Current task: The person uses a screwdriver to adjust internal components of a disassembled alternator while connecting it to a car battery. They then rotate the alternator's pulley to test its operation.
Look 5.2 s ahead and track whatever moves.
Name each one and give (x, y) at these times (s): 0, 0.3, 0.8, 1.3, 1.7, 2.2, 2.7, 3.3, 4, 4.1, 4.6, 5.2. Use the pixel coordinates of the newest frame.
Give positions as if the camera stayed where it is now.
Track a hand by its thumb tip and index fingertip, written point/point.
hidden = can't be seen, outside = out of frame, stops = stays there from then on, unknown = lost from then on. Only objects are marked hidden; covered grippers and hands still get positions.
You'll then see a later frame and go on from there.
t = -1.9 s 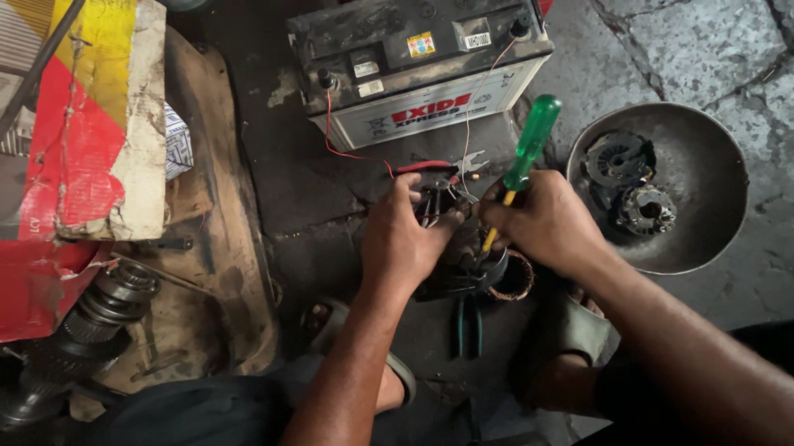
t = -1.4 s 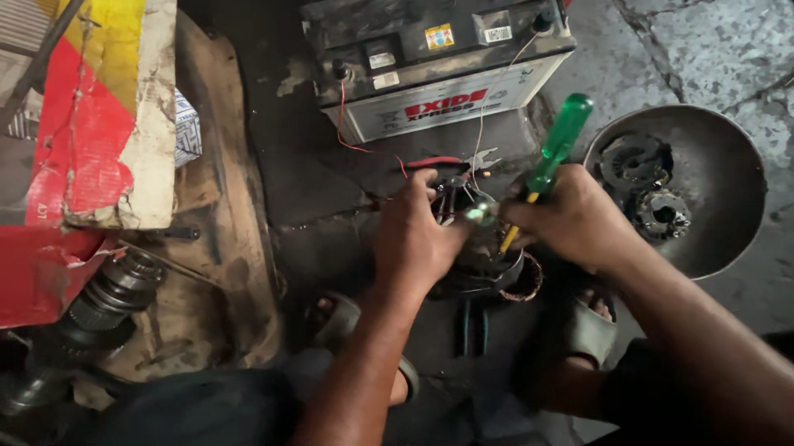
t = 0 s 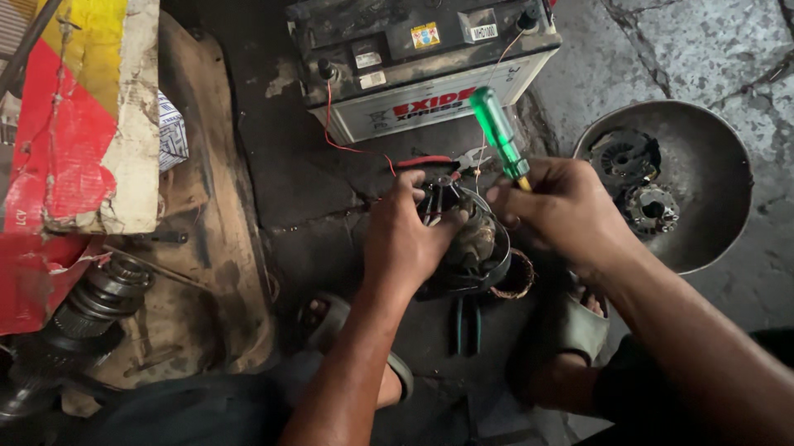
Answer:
green-handled screwdriver: (515, 168) (548, 151) (573, 137) (557, 157) (526, 177) (546, 161) (540, 156) (505, 170) (521, 140) (520, 143) (564, 139) (559, 142)
thin white wire: (481, 149) (479, 135) (474, 136) (477, 136) (475, 134) (473, 134) (476, 133) (478, 125) (479, 127) (479, 128) (471, 130) (462, 130)
left hand: (462, 215)/(420, 177) (460, 217)/(418, 177) (468, 215)/(421, 175) (467, 215)/(420, 173) (470, 214)/(421, 172) (468, 211)/(423, 170) (468, 211)/(423, 171) (465, 207)/(430, 164) (475, 204)/(427, 165) (475, 204)/(427, 165) (473, 207)/(427, 166) (468, 200)/(423, 162)
right hand: (495, 197)/(502, 204) (524, 166)/(524, 168) (544, 147)/(543, 159) (523, 169)/(526, 179) (497, 193)/(500, 202) (515, 175)/(518, 186) (511, 173)/(512, 186) (479, 201)/(478, 205) (505, 180)/(505, 183) (507, 184)/(504, 184) (529, 172)/(533, 166) (523, 181)/(535, 174)

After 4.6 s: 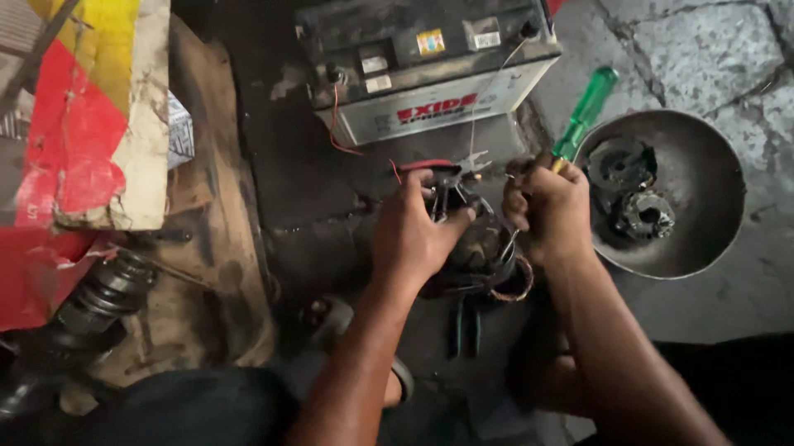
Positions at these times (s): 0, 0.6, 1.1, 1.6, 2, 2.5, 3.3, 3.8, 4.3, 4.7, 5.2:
green-handled screwdriver: (564, 150) (559, 152) (549, 149) (557, 132) (585, 149) (562, 144) (544, 139) (531, 131) stops
disassembled alternator: (473, 245) (470, 239) (471, 240) (470, 235) (463, 228) stops
left hand: (474, 214)/(428, 173) (469, 207)/(424, 169) (470, 209)/(424, 170) (477, 198)/(437, 160) (477, 187)/(432, 143) (468, 192)/(436, 160) (462, 197)/(432, 170) stops
right hand: (529, 181)/(533, 175) (523, 190)/(535, 183) (507, 183)/(526, 171) (513, 176)/(526, 146) (525, 173)/(547, 146) (506, 177)/(520, 148) (502, 180)/(506, 148) (499, 179)/(496, 143) stops

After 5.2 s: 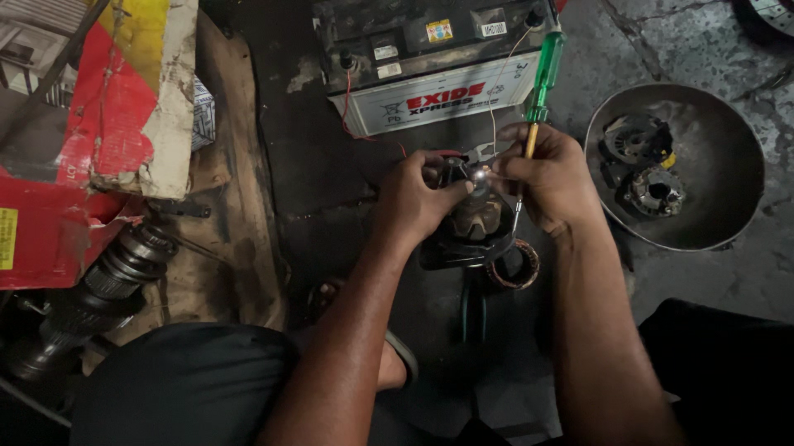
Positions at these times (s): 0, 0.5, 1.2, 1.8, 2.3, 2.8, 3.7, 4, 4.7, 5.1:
green-handled screwdriver: (535, 124) (537, 124) (537, 126) (534, 129) (534, 128) (538, 128) (530, 130) (548, 136) (550, 128) (545, 131)

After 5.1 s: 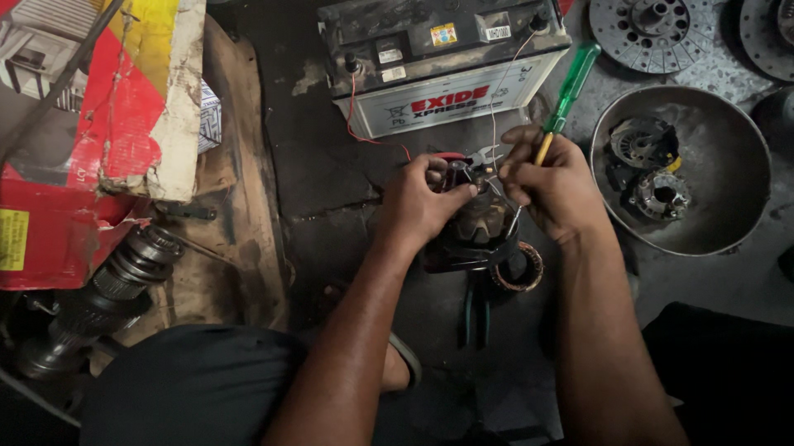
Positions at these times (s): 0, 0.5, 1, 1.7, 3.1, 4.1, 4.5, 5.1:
green-handled screwdriver: (550, 134) (548, 134) (543, 136) (541, 136) (668, 138) (651, 134) (642, 135) (618, 139)
thin white wire: (494, 129) (494, 129) (495, 129) (493, 126) (524, 135) (518, 141) (518, 141) (519, 116)
left hand: (477, 190)/(444, 167) (475, 190)/(441, 168) (477, 190)/(442, 167) (476, 190)/(443, 170) (484, 175)/(447, 158) (482, 180)/(458, 157) (478, 184)/(449, 165) (479, 185)/(447, 166)
right hand: (512, 176)/(508, 140) (511, 176)/(506, 138) (507, 176)/(504, 140) (507, 177)/(502, 141) (583, 141)/(608, 118) (576, 139)/(600, 115) (567, 140)/(587, 118) (554, 141)/(563, 130)

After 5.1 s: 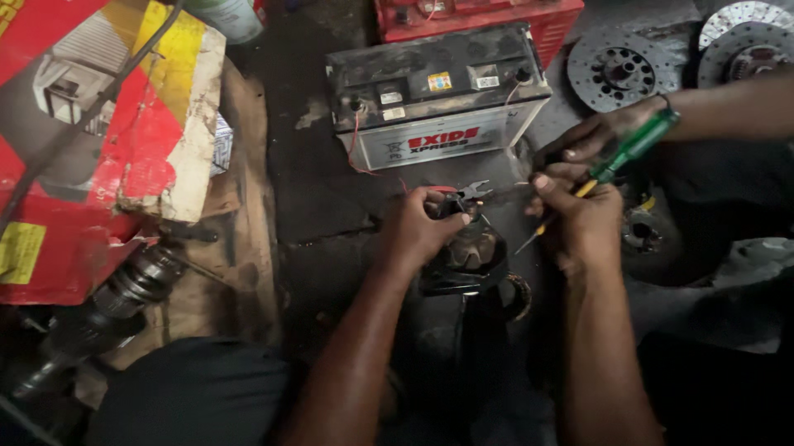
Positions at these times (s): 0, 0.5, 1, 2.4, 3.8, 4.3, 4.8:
green-handled screwdriver: (595, 181) (570, 168) (574, 163) (647, 133) outside stops
thin white wire: (506, 159) (486, 153) (469, 155) (510, 139) (510, 139) (510, 139) (523, 137)
right hand: (539, 181)/(547, 171) (552, 177)/(555, 170) (549, 170)/(553, 162) (641, 151)/(709, 116) (644, 144)/(647, 136) (728, 94)/(722, 87) (760, 134)/(753, 132)

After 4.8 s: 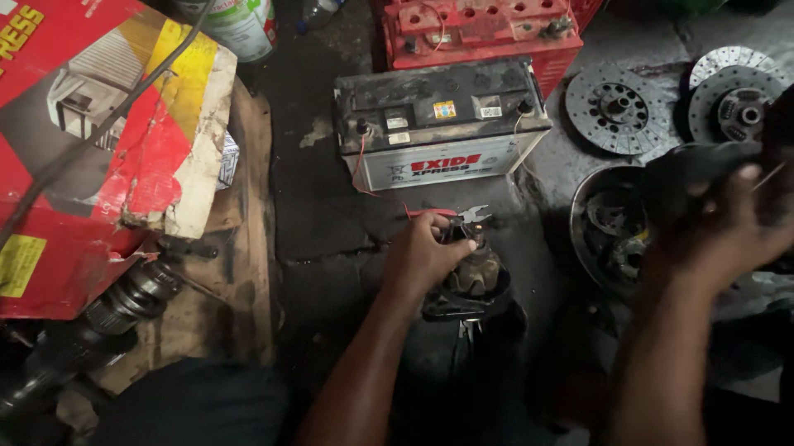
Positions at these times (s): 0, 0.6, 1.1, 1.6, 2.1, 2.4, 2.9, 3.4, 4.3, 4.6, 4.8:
disassembled alternator: (470, 274) (466, 279) (461, 277) (476, 272) (483, 268) (477, 279) (477, 294) stops
thin white wire: (533, 176) (616, 181) (539, 184) (510, 178) (469, 218) (507, 217) (527, 235) (524, 230) (535, 213) (495, 207) (489, 210)
left hand: (474, 246)/(443, 227) (464, 248)/(436, 229) (463, 248)/(432, 228) (478, 244)/(447, 224) (489, 241)/(457, 222) (480, 248)/(450, 224) (481, 266)/(452, 249) (478, 270)/(448, 250) (475, 268)/(454, 251) (475, 269)/(447, 252) (476, 269)/(447, 249)
right hand: (750, 175)/(743, 173) outside (651, 178)/(652, 178) (542, 198)/(536, 203) (615, 225)/(614, 214) (579, 312)/(571, 296) (602, 379)/(559, 357) (549, 366)/(518, 347) (580, 374)/(564, 328) (553, 269)/(558, 242) (526, 253)/(531, 238)

